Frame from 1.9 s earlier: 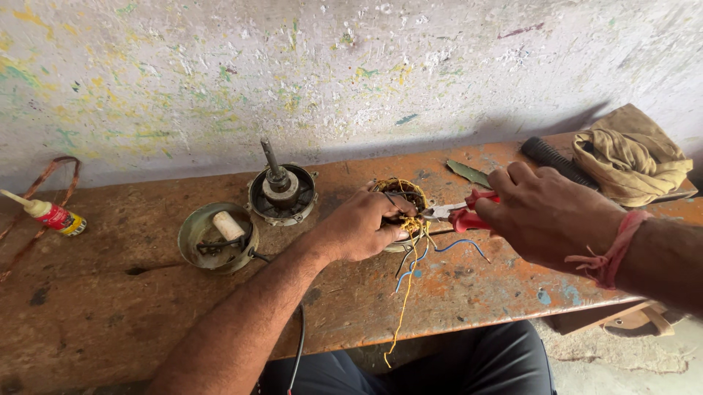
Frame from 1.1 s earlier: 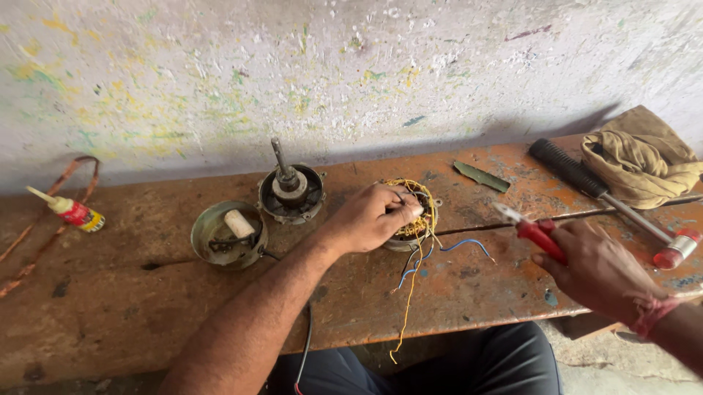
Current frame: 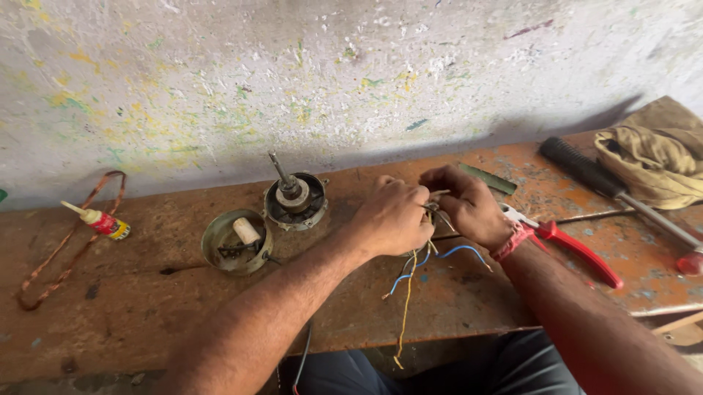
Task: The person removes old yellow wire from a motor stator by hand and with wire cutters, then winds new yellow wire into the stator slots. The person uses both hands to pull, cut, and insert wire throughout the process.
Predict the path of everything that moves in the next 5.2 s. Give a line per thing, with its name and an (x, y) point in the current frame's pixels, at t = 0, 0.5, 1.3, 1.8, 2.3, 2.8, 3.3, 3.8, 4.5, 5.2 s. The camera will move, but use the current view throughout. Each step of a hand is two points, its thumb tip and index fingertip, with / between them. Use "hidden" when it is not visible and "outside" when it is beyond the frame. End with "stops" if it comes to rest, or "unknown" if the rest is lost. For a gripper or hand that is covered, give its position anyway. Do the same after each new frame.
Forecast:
left hand: (424, 220)/(417, 214) (418, 215)/(413, 215) (422, 215)/(418, 215) (418, 216)/(412, 218) (420, 216)/(412, 217) (405, 217)/(411, 216) (411, 219)/(415, 216) (403, 225)/(419, 221) (410, 233)/(411, 207) (411, 227)/(404, 225)
right hand: (435, 196)/(425, 181) (427, 195)/(418, 196) (433, 198)/(421, 195) (426, 194)/(418, 194) (440, 201)/(435, 194) (437, 222)/(431, 197) (431, 230)/(438, 235) (438, 226)/(440, 232) (431, 227)/(436, 220) (449, 211)/(452, 210)

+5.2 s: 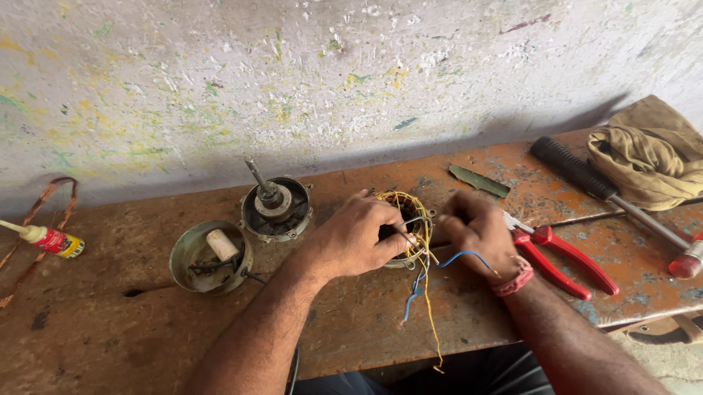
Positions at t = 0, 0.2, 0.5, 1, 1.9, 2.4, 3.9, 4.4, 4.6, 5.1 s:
motor stator with windings: (402, 228) (399, 229) (404, 229) (406, 228) (406, 228) (400, 222) (413, 242) (414, 233) stops
left hand: (408, 241)/(399, 238) (401, 206)/(398, 201) (402, 219)/(410, 195) (396, 229)/(409, 200) (398, 230)/(412, 207) (380, 217)/(377, 197) (428, 198)/(425, 194) (427, 193)/(425, 195) (424, 184)/(422, 187) (429, 183)/(421, 190)
right hand: (444, 220)/(448, 219) (441, 232)/(445, 221) (433, 231)/(435, 227) (435, 233)/(427, 210) (435, 232)/(429, 212) (430, 239)/(431, 233) (420, 256)/(440, 179) (456, 246)/(467, 191) (456, 258)/(458, 241) (430, 258)/(426, 245)

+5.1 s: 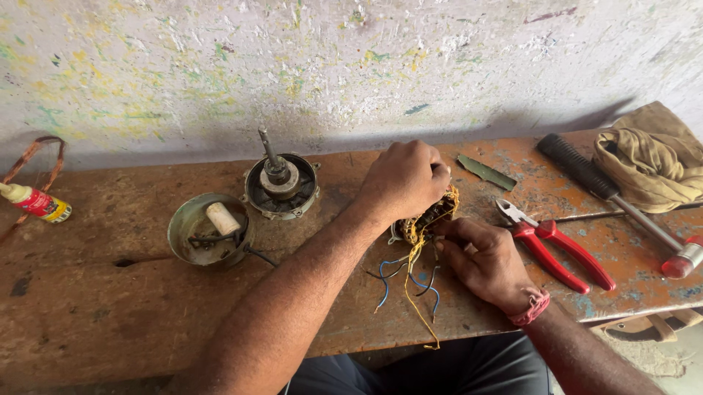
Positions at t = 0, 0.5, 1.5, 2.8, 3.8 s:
right hand: (438, 245)/(435, 231) (437, 240)/(435, 226) (434, 237)/(435, 234) (436, 236)/(428, 224) (478, 232)/(498, 216)

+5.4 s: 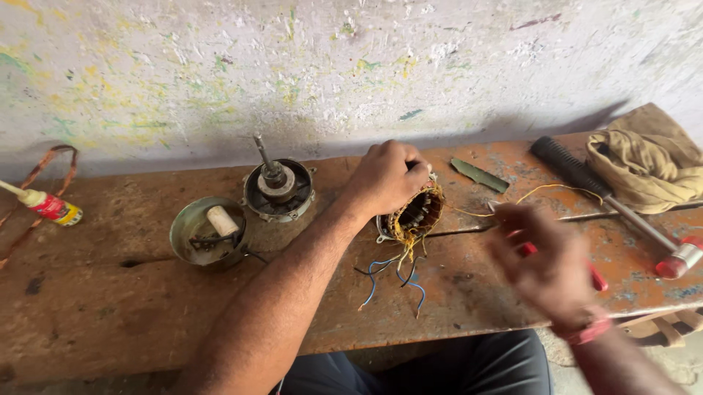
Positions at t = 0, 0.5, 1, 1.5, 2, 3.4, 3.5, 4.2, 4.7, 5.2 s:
motor stator with windings: (413, 211) (412, 212) (416, 210) (406, 204) (407, 207) (389, 201) (386, 201) (396, 214) stops
left hand: (426, 168)/(422, 173) (424, 166)/(419, 170) (416, 160)/(410, 165) (401, 155)/(399, 165) (409, 158)/(404, 164) (396, 189)/(386, 163) (389, 191)/(388, 167) (403, 213)/(399, 203) (403, 212)/(402, 212) (409, 202)/(402, 203)
right hand: (492, 241)/(507, 204) (432, 234)/(441, 188) (436, 225)/(443, 182) (433, 223)/(436, 218) (433, 225)/(437, 222) (443, 229)/(441, 210) (448, 231)/(442, 216) (433, 248)/(428, 243) (445, 213)/(444, 210) (442, 215)/(443, 205)

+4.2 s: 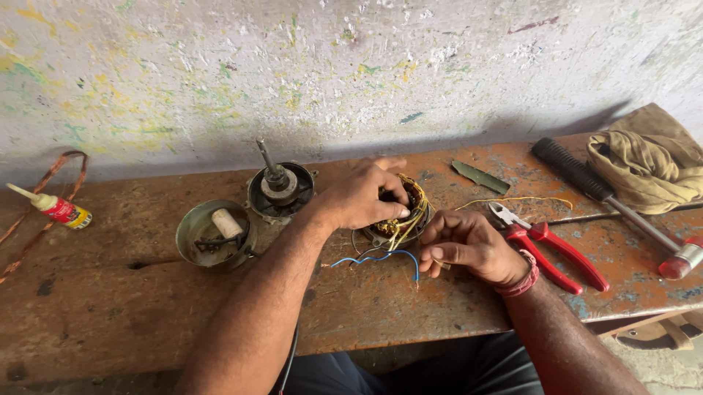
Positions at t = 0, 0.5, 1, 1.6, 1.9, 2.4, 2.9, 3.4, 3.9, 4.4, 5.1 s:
left hand: (405, 215)/(400, 205) (405, 213)/(404, 213) (411, 203)/(403, 205) (410, 202)/(404, 202) (410, 210)/(400, 204) (404, 179)/(403, 174) (378, 159)/(376, 143) (396, 179)/(394, 169) (397, 175)/(395, 168) (401, 171)/(400, 170) (402, 168)/(399, 168)
right hand: (434, 249)/(429, 244) (446, 214)/(445, 211) (443, 216)/(444, 206) (439, 217)/(441, 209) (438, 216)/(440, 209) (438, 217)/(442, 207) (431, 217)/(411, 189) (435, 217)/(414, 195) (436, 210)/(433, 201) (435, 213)/(438, 210) (436, 218)/(444, 214)

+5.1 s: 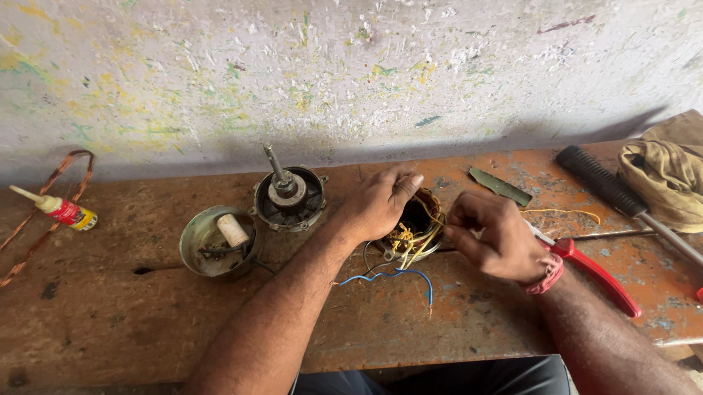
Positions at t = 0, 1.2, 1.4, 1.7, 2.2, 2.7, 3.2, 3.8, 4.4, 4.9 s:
left hand: (417, 178)/(414, 175) (415, 187)/(394, 178) (402, 207)/(371, 192) (404, 205)/(399, 185) (419, 228)/(403, 239) (408, 225)/(399, 232) (429, 223)/(413, 217) (414, 215)/(414, 217) (421, 212)/(424, 199) (416, 213)/(403, 217)
right hand: (453, 232)/(461, 228) (475, 246)/(473, 250) (540, 251)/(511, 261) (565, 160)/(537, 193) (460, 200)/(477, 207) (452, 206)/(477, 214) (453, 232)/(443, 191) (454, 239)/(438, 188) (448, 242)/(436, 189) (438, 248)/(435, 199)

